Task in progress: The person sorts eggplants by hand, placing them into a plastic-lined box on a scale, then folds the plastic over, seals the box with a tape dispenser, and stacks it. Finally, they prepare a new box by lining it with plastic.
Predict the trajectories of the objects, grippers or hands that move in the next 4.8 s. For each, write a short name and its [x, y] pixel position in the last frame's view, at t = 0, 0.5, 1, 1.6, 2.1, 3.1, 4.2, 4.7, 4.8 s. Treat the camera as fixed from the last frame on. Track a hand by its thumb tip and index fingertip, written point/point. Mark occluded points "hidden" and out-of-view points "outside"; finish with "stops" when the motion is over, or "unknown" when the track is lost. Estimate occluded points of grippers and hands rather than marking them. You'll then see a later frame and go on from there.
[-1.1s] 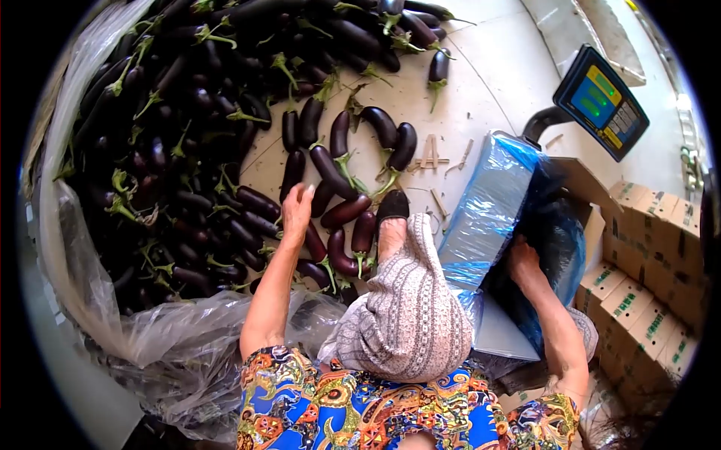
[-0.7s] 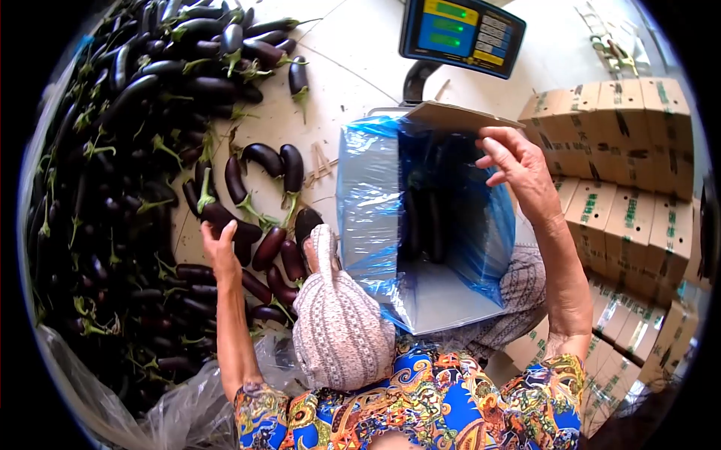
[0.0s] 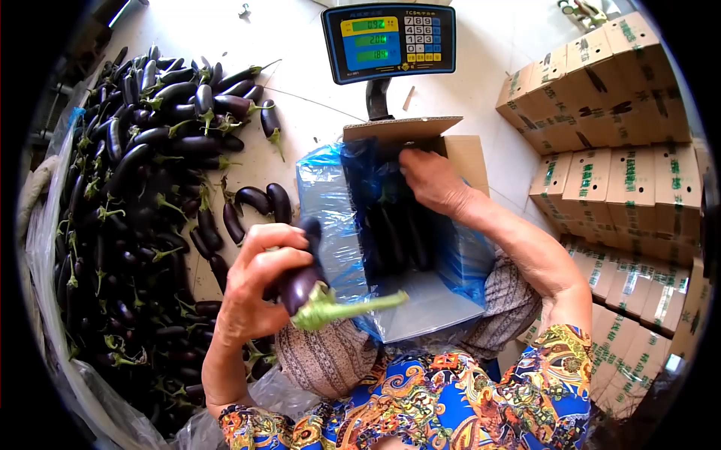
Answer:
curved long-stemmed eggplant: [300, 288] [356, 231] [398, 189] [398, 189] [398, 189] hidden hidden hidden hidden
blue plastic liner: [394, 236] [431, 206] [426, 203] [437, 209] [423, 192] [394, 216] stops
dark green-stemmed eggplant: [208, 228] [208, 228] [208, 228] [208, 228] [208, 228] [208, 228] [206, 225] [223, 237] [321, 233]
left hand: [315, 288]/[308, 255] [386, 184]/[389, 138] [345, 145]/[342, 136] [329, 152]/[331, 142] [340, 89]/[344, 95] [295, 224]/[299, 219] [219, 234]/[203, 235] [250, 250]/[219, 225] [303, 241]/[293, 214]
right hand: [408, 168]/[405, 164] [480, 79]/[479, 90] [484, 93]/[485, 99] [511, 126]/[510, 126] [507, 89]/[500, 100] [389, 219]/[390, 190] [373, 214]/[377, 208] [374, 169]/[365, 174] [352, 208]/[341, 187]

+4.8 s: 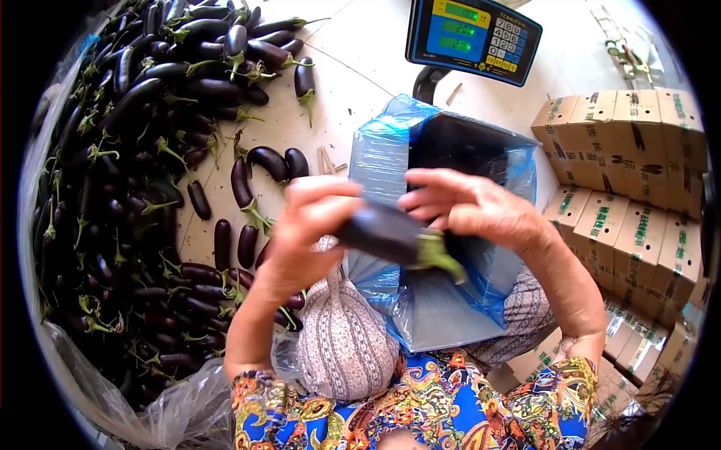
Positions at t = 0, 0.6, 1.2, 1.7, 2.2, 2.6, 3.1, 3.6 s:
straight dark purple eggplant: [222, 244] [223, 238] [229, 222] [437, 182] [447, 199] hidden hidden hidden
glossy dark purple eggplant: [206, 292] [206, 292] [206, 292] [206, 292] [206, 292] [206, 292] [206, 294] [225, 247]
left hand: [350, 234]/[358, 205] [225, 248]/[209, 240] [236, 241]/[225, 239] [390, 263]/[390, 195] [256, 225]/[256, 215] [260, 246]/[244, 233] [230, 301]/[214, 297] [237, 274]/[218, 255]
right hand: [440, 218]/[410, 182] [415, 192]/[426, 170] [418, 224]/[413, 216] [437, 218]/[444, 150] [437, 179]/[454, 166] [437, 184]/[446, 161] [428, 254]/[425, 236] [437, 222]/[434, 206]

